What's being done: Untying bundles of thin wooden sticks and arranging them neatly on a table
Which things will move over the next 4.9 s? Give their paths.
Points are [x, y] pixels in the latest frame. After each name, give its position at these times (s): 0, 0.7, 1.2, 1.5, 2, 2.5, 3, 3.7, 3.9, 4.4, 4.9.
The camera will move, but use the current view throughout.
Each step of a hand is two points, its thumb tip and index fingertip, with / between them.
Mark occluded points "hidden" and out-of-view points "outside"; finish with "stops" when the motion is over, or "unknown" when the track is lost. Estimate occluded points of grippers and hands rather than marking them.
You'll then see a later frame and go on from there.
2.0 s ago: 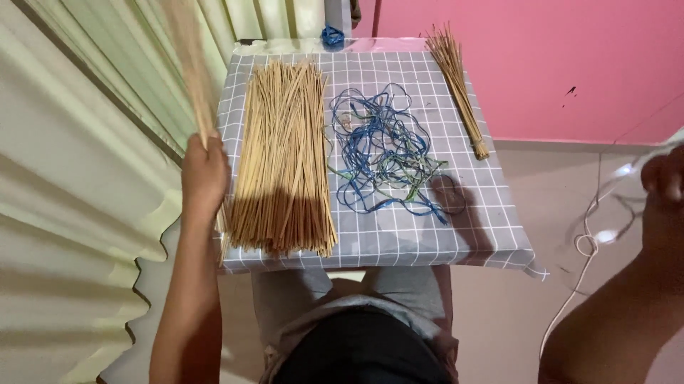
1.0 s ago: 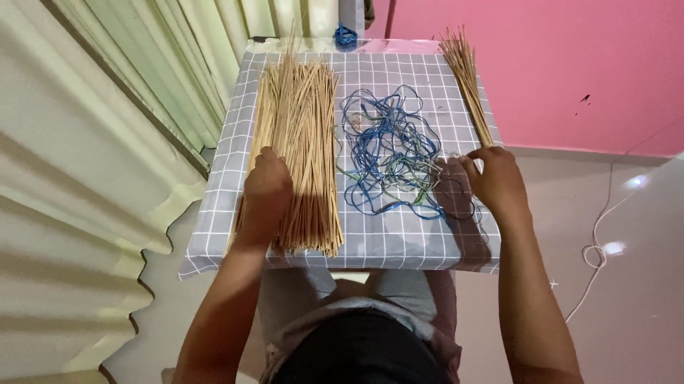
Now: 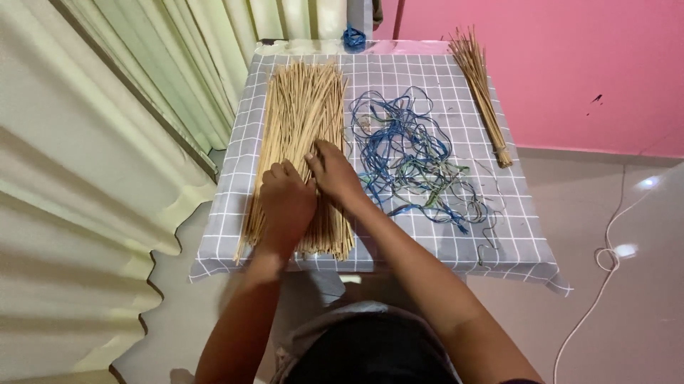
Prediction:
tapered bundle of thin wooden sticks: [483, 100] [483, 100] [483, 100] [483, 100] [483, 100] [487, 95] [486, 99] [429, 89] [394, 101] [357, 104] [377, 108]
thin whitish tying string: [501, 151] [501, 151] [501, 151] [501, 151] [501, 151] hidden hidden [438, 202] [392, 214] [362, 211] [367, 214]
left hand: [311, 185]/[285, 166] [299, 175]/[294, 151] [296, 173]/[298, 153] [301, 173]/[297, 151] [297, 168]/[295, 152] [294, 166]/[293, 150] [312, 168]/[322, 154] [402, 140]/[406, 134] [386, 130]/[406, 137] [359, 118]/[374, 133] [374, 120]/[391, 138]
right hand: [307, 155]/[314, 143] [299, 161]/[310, 139] [305, 161]/[313, 136] [301, 156]/[312, 137] [310, 157]/[319, 139] [493, 114]/[491, 112] [493, 146]/[507, 147] [449, 168]/[422, 177] [403, 191]/[382, 193] [392, 212]/[385, 203] [377, 223]/[376, 220]

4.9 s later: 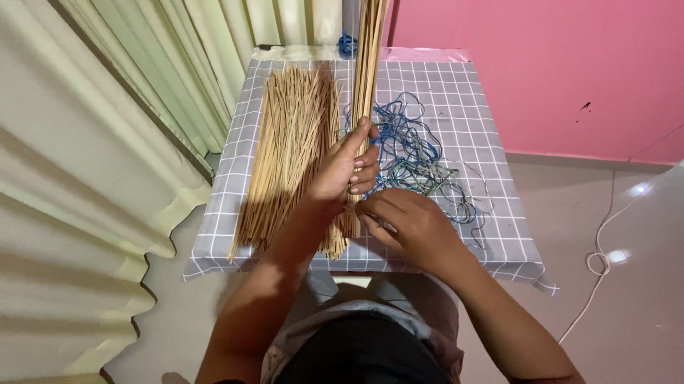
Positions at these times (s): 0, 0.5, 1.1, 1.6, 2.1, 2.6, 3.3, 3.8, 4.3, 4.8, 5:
tapered bundle of thin wooden sticks: [363, 107] [373, 106] [353, 108] [326, 111] [326, 112] [328, 113] [264, 102] [219, 103] [273, 113] [214, 116] [251, 114]
thin whitish tying string: [354, 208] [352, 211] [362, 220] [366, 215] [367, 207] [364, 212] [367, 218] [347, 236] [370, 209] [366, 224] [382, 210]
left hand: [360, 118]/[377, 136] [369, 122]/[385, 142] [352, 123]/[371, 139] [343, 135]/[361, 142] [352, 146]/[359, 155] [351, 151]/[358, 150] [299, 139]/[318, 138] [282, 137]/[293, 139] [313, 158]/[329, 154] [273, 146]/[298, 148] [280, 141]/[304, 145]
right hand: [362, 215]/[361, 212] [362, 222]/[366, 218] [372, 210]/[364, 209] [376, 220]/[363, 211] [363, 222]/[377, 208] [367, 221]/[369, 209] [399, 215]/[394, 221] [355, 264]/[351, 264] [396, 189]/[392, 195] [390, 232]/[381, 238] [423, 213]/[419, 222]

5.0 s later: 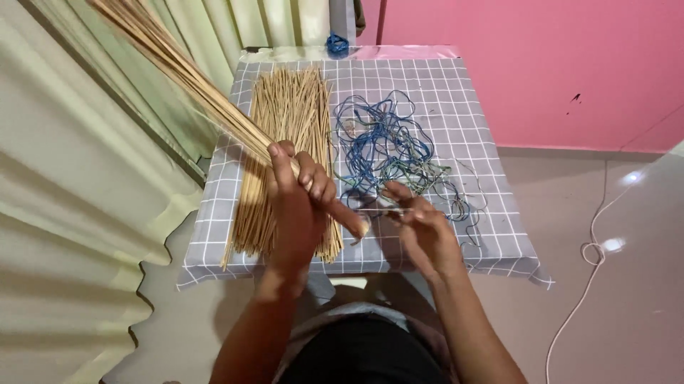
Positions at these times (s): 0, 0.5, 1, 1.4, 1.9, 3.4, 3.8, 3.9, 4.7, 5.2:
tapered bundle of thin wooden sticks: [235, 122] [194, 127] [193, 143] [186, 139] [177, 159] [234, 105] [208, 114] [205, 112] [199, 122] [261, 132]
thin whitish tying string: [374, 213] [369, 206] [357, 215] [371, 216] [453, 196] [359, 210] [356, 242] [359, 240] [446, 174] [457, 175]
left hand: [267, 148]/[292, 151] [262, 153]/[281, 150] [245, 156]/[270, 154] [242, 159]/[267, 157] [220, 158]/[241, 158] [260, 120]/[284, 118] [236, 129]/[260, 128] [237, 133]/[262, 130] [225, 135]/[249, 144] [280, 166]/[275, 175]
right hand: [416, 214]/[412, 224] [430, 189]/[422, 189] [362, 212]/[352, 213] [389, 223]/[380, 227] [491, 178]/[479, 181] [359, 203]/[354, 185] [352, 264]/[361, 233] [345, 269]/[360, 230] [442, 173]/[441, 173] [469, 163]/[470, 161]

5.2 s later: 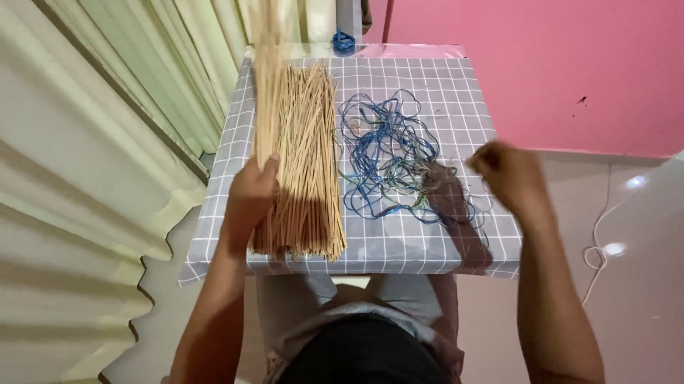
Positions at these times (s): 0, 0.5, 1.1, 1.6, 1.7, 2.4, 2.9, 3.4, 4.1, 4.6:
tapered bundle of thin wooden sticks: [266, 128] [277, 139] [250, 145] [262, 130] [257, 134] [251, 139] [299, 128] [359, 133] [357, 137] [375, 133]
thin whitish tying string: [462, 176] [455, 197] [455, 192] [455, 192] [455, 192] [455, 192] [455, 192] hidden hidden hidden
left hand: [285, 163]/[278, 172] [285, 164]/[274, 178] [258, 162]/[246, 171] [270, 150]/[265, 162] [264, 154]/[254, 161] [255, 159]/[241, 162] [306, 154]/[303, 162] [355, 187]/[356, 209] [360, 204]/[355, 219] [375, 206]/[373, 223]
right hand: [475, 164]/[476, 162] [457, 200]/[466, 200] [370, 220]/[373, 224] [370, 223]/[366, 223] [368, 223]/[363, 223] [355, 218]/[353, 222] [344, 191]/[344, 194] [348, 166]/[351, 188] [338, 171]/[338, 191] [355, 169]/[350, 178]

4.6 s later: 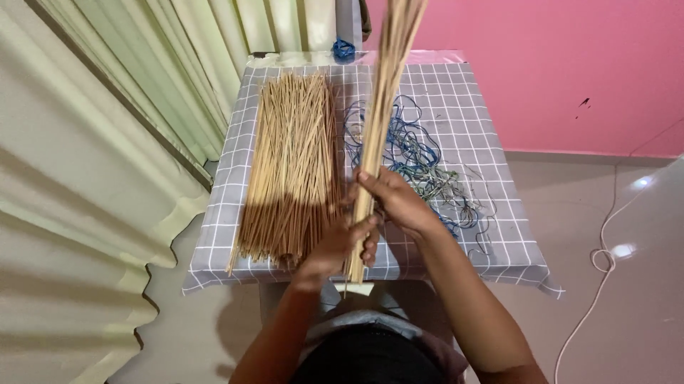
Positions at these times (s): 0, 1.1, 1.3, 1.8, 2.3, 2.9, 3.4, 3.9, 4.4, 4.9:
tapered bundle of thin wooden sticks: [376, 139] [315, 139] [318, 142] [329, 145] [328, 144] [338, 151] [340, 155] [337, 160] [346, 155] [339, 161]
left hand: [377, 212]/[376, 229] [318, 171]/[307, 170] [319, 169]/[311, 172] [326, 165]/[322, 169] [327, 166]/[315, 154] [341, 166]/[336, 160] [338, 167]/[331, 163] [342, 176]/[330, 173] [356, 186]/[339, 186] [336, 181]/[337, 175]
right hand: [356, 175]/[351, 184] [346, 149]/[353, 141] [353, 146]/[361, 139] [379, 135]/[385, 133] [363, 160]/[368, 153] [348, 206]/[349, 208] [361, 197]/[365, 190] [356, 155]/[360, 164] [339, 158]/[349, 169] [336, 167]/[348, 169]

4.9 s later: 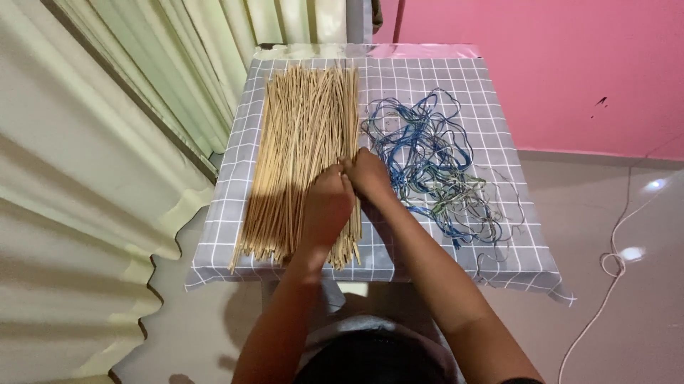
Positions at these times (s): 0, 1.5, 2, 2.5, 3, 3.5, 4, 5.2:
left hand: [343, 181]/[345, 175] outside [312, 240]/[323, 249] [287, 220]/[289, 218] [289, 183]/[281, 186] stops
right hand: [344, 167]/[356, 168] [392, 224]/[384, 225] [399, 223]/[390, 225] [402, 222]/[391, 224] [401, 224]/[391, 226] [402, 222]/[392, 223] [406, 221]/[396, 223] [413, 218]/[401, 219]

